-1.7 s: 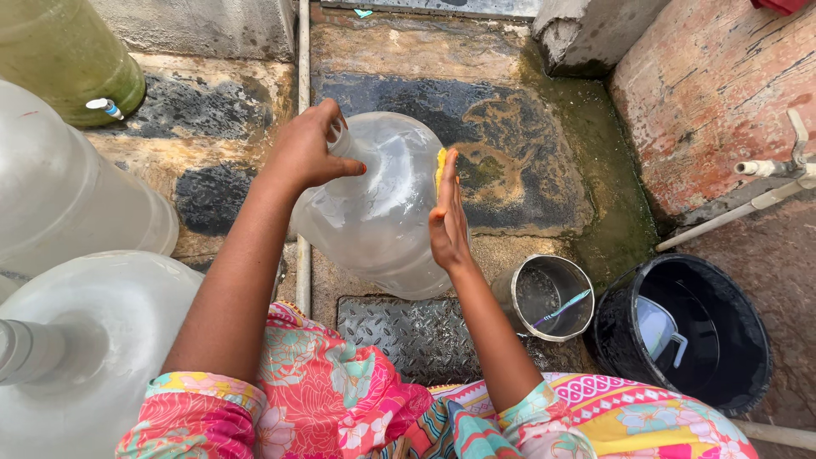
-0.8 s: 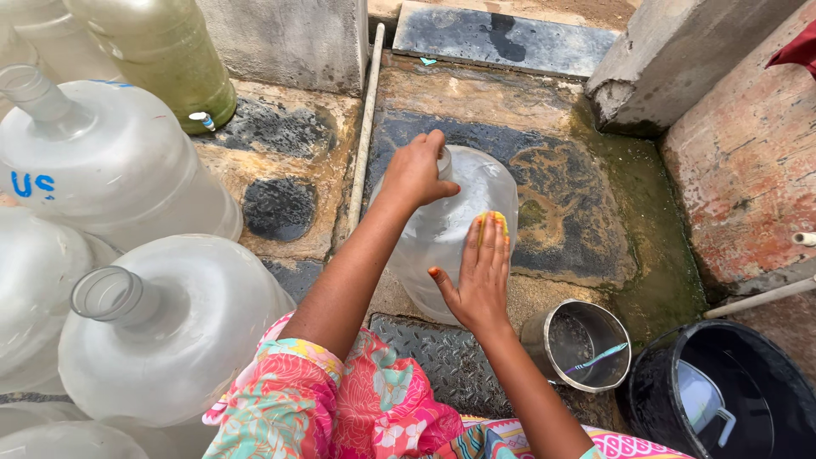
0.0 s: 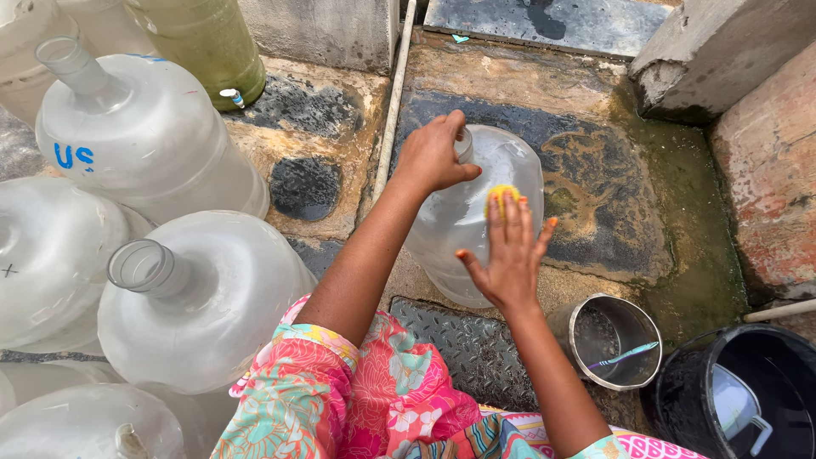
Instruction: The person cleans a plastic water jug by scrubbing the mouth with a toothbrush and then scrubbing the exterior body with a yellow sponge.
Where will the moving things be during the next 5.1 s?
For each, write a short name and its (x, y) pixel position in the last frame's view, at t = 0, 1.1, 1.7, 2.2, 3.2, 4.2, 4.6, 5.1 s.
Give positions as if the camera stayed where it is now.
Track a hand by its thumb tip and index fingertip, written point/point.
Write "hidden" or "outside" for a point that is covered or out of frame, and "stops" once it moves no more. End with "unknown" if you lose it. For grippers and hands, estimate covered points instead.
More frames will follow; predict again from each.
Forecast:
clear plastic water jug: (474, 214) (453, 200) (454, 203) (453, 206) (465, 217) (456, 197) stops
yellow sponge: (502, 200) (528, 225) (537, 240) (515, 226) (498, 198) (517, 221) (523, 230) (542, 256)
left hand: (476, 174)/(459, 137) (426, 164)/(412, 123) (423, 160)/(411, 126) (428, 164)/(412, 131) (466, 175)/(447, 142) (440, 158)/(428, 132) (422, 146)/(405, 138) (410, 146)/(397, 140)
right hand: (458, 252)/(497, 197) (535, 245)/(532, 215) (543, 244)/(542, 228) (486, 264)/(517, 224) (458, 227)/(492, 188) (469, 274)/(505, 228) (527, 256)/(533, 225) (544, 261)/(541, 258)

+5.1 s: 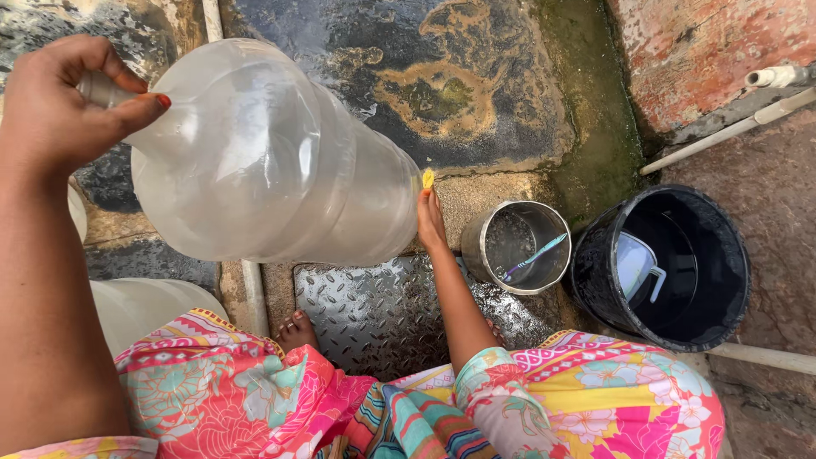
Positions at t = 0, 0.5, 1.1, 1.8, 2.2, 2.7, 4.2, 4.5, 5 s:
clear plastic water jug: (268, 159) (272, 162) (270, 156) (297, 158) (292, 155) (287, 158) (242, 172) (269, 169) (264, 168)
yellow sponge: (427, 180) (335, 108) (404, 228) (394, 156) (435, 176) (446, 201) (265, 53) (212, 243) (350, 212)
left hand: (158, 104)/(128, 99) (171, 103)/(144, 104) (159, 92)/(133, 93) (167, 103)/(140, 105) (150, 104)/(126, 103) (129, 116)/(105, 115) (213, 109)/(169, 86) (214, 110)/(177, 90) (212, 121)/(182, 97)
right hand: (428, 188)/(430, 180) (369, 154)/(346, 97) (452, 211)/(398, 215) (403, 192)/(398, 144) (427, 196)/(438, 174) (475, 196)/(440, 188) (226, 99)/(261, 56) (193, 319)/(192, 242) (320, 260)/(344, 210)

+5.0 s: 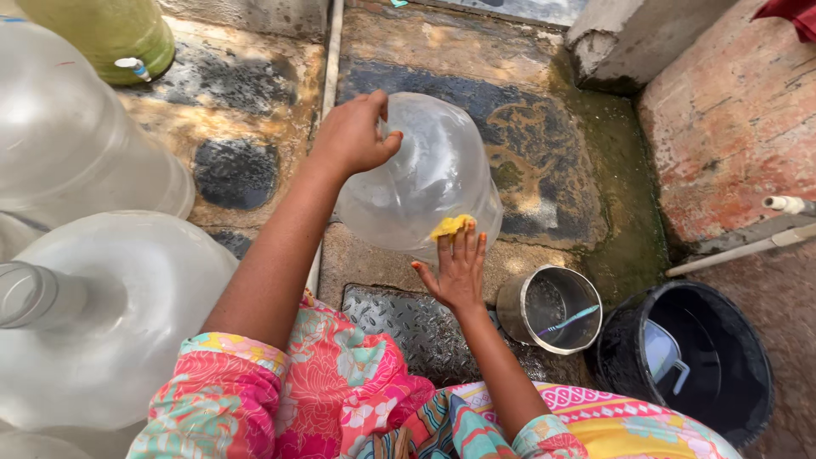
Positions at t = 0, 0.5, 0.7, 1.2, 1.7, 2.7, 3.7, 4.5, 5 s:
clear plastic water jug: (416, 176) (418, 185) (415, 189) (418, 192) (419, 200) (422, 204) (428, 202) (434, 206) (431, 213)
yellow sponge: (451, 227) (424, 245) (449, 226) (489, 199) (530, 208) (421, 200) (439, 180) (461, 189) (496, 176)
left hand: (396, 137)/(381, 119) (399, 138)/(379, 116) (401, 143)/(384, 119) (400, 149)/(384, 128) (398, 153)/(385, 130) (417, 160)/(403, 134) (423, 162)/(409, 134) (428, 172)/(416, 144) (412, 189)/(412, 156)
right hand: (415, 262)/(450, 223) (378, 292)/(419, 248) (399, 269)/(446, 227) (479, 228)/(491, 198) (526, 210)/(532, 208) (441, 187)/(441, 170) (433, 208)/(448, 186) (453, 216)/(447, 180) (476, 210)/(504, 163)

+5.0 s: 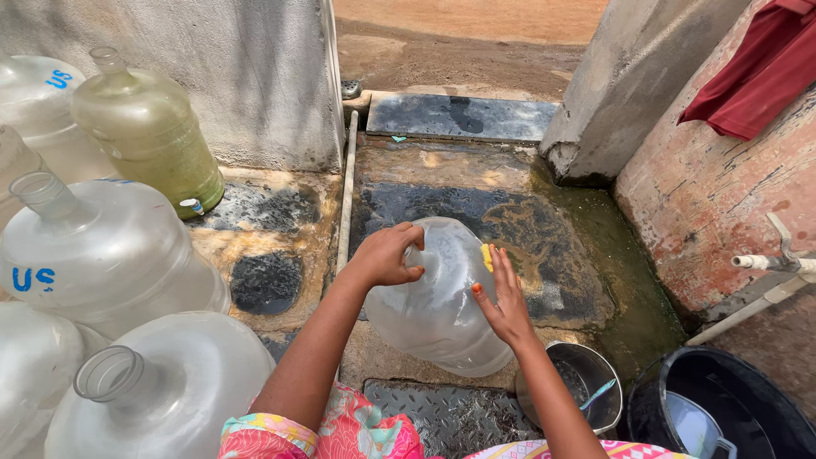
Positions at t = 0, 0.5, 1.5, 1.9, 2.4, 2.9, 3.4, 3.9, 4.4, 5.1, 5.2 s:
clear plastic water jug: (437, 293) (445, 290) (444, 295) (438, 292) (439, 285) (429, 275) (435, 268) (424, 271) (423, 266) (426, 268) (425, 273)
yellow sponge: (487, 258) (494, 257) (464, 290) (489, 303) (473, 286) (511, 311) (480, 262) (496, 339) (472, 274) (493, 330) (495, 330)
left hand: (419, 275)/(416, 249) (430, 265)/(419, 243) (423, 246)/(406, 236) (410, 244)/(394, 234) (400, 240)/(383, 230) (374, 234)/(359, 231) (382, 229)/(366, 226) (362, 229)/(349, 227) (360, 229)/(344, 228) (359, 230)/(341, 233) (360, 230)/(337, 233)
right hand: (475, 287)/(493, 247) (469, 289)/(499, 247) (461, 309)/(472, 270) (477, 318)/(497, 284) (464, 305)/(478, 274) (509, 315)/(515, 305) (479, 288)/(480, 256) (535, 325)/(493, 326) (458, 302)/(470, 276) (533, 329)/(498, 324) (533, 330)/(518, 332)

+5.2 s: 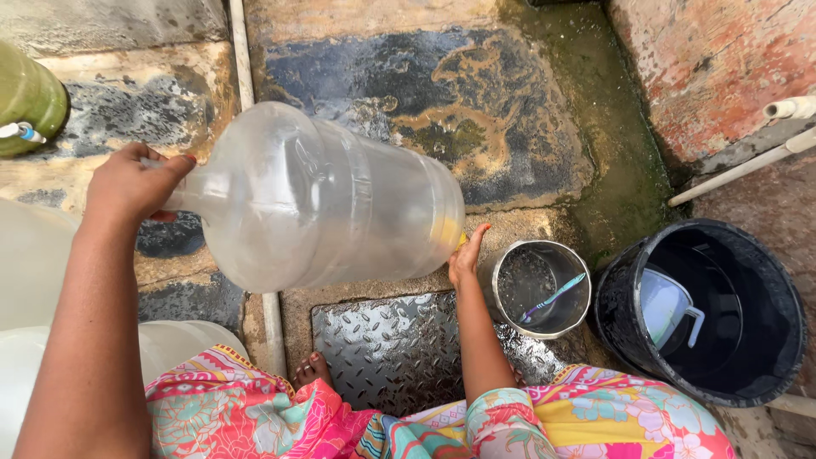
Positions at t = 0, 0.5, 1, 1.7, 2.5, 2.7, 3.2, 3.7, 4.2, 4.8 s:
clear plastic water jug: (321, 200) (325, 193) (323, 198) (324, 217) (313, 218) (313, 213) (310, 213) (307, 211) (328, 198) (325, 192)
yellow sponge: (447, 232) (399, 189) (431, 206) (338, 176) (266, 187) (244, 245) (281, 207) (327, 235) (388, 208) (467, 210)
left hand: (192, 161)/(164, 168) (221, 160)/(177, 140) (221, 167)/(182, 143) (250, 171)/(218, 151) (258, 163)/(223, 145) (248, 159)/(217, 143) (252, 162)/(218, 143) (251, 164)/(213, 143) (238, 165)/(207, 147) (216, 162)/(192, 151)
right hand: (489, 231)/(477, 228) (397, 235)/(409, 179) (418, 233)/(440, 189) (322, 235)/(357, 154) (236, 292)/(263, 190) (243, 349)/(242, 254) (240, 305)/(271, 213) (300, 303)/(316, 242) (390, 261)/(400, 192) (476, 220)/(471, 208)

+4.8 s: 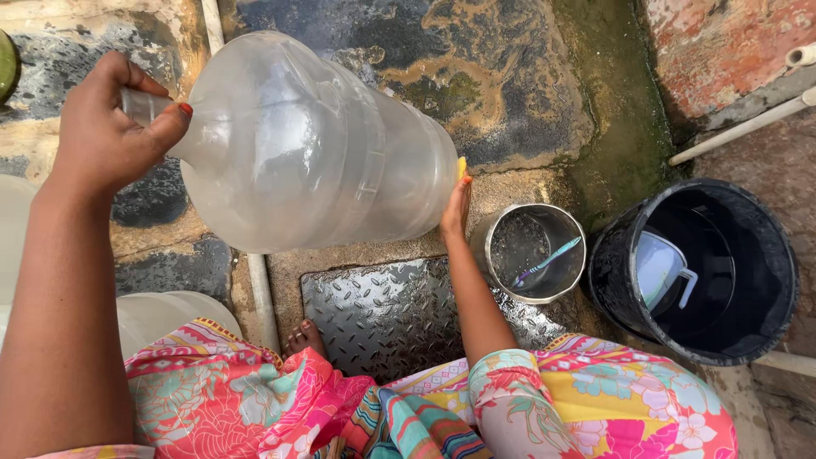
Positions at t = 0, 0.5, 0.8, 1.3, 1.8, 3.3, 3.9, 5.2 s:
clear plastic water jug: (306, 148) (308, 149) (308, 152) (309, 143) (299, 143) (265, 159) (253, 178) (261, 154)
yellow sponge: (462, 168) (432, 192) (447, 181) (379, 165) (432, 145) (289, 113) (256, 70) (402, 176)
left hand: (179, 113)/(150, 99) (168, 88)/(143, 89) (170, 92)/(143, 84) (174, 78)/(143, 66) (166, 84)/(156, 73) (191, 101)/(168, 89) (205, 104)/(189, 99) (169, 104)/(157, 92)
right hand: (471, 179)/(466, 166) (475, 181)/(434, 180) (475, 166)/(451, 165) (381, 214)/(389, 152) (421, 175)/(434, 136) (269, 197)/(294, 107) (235, 123)/(251, 63) (391, 201)/(412, 160)

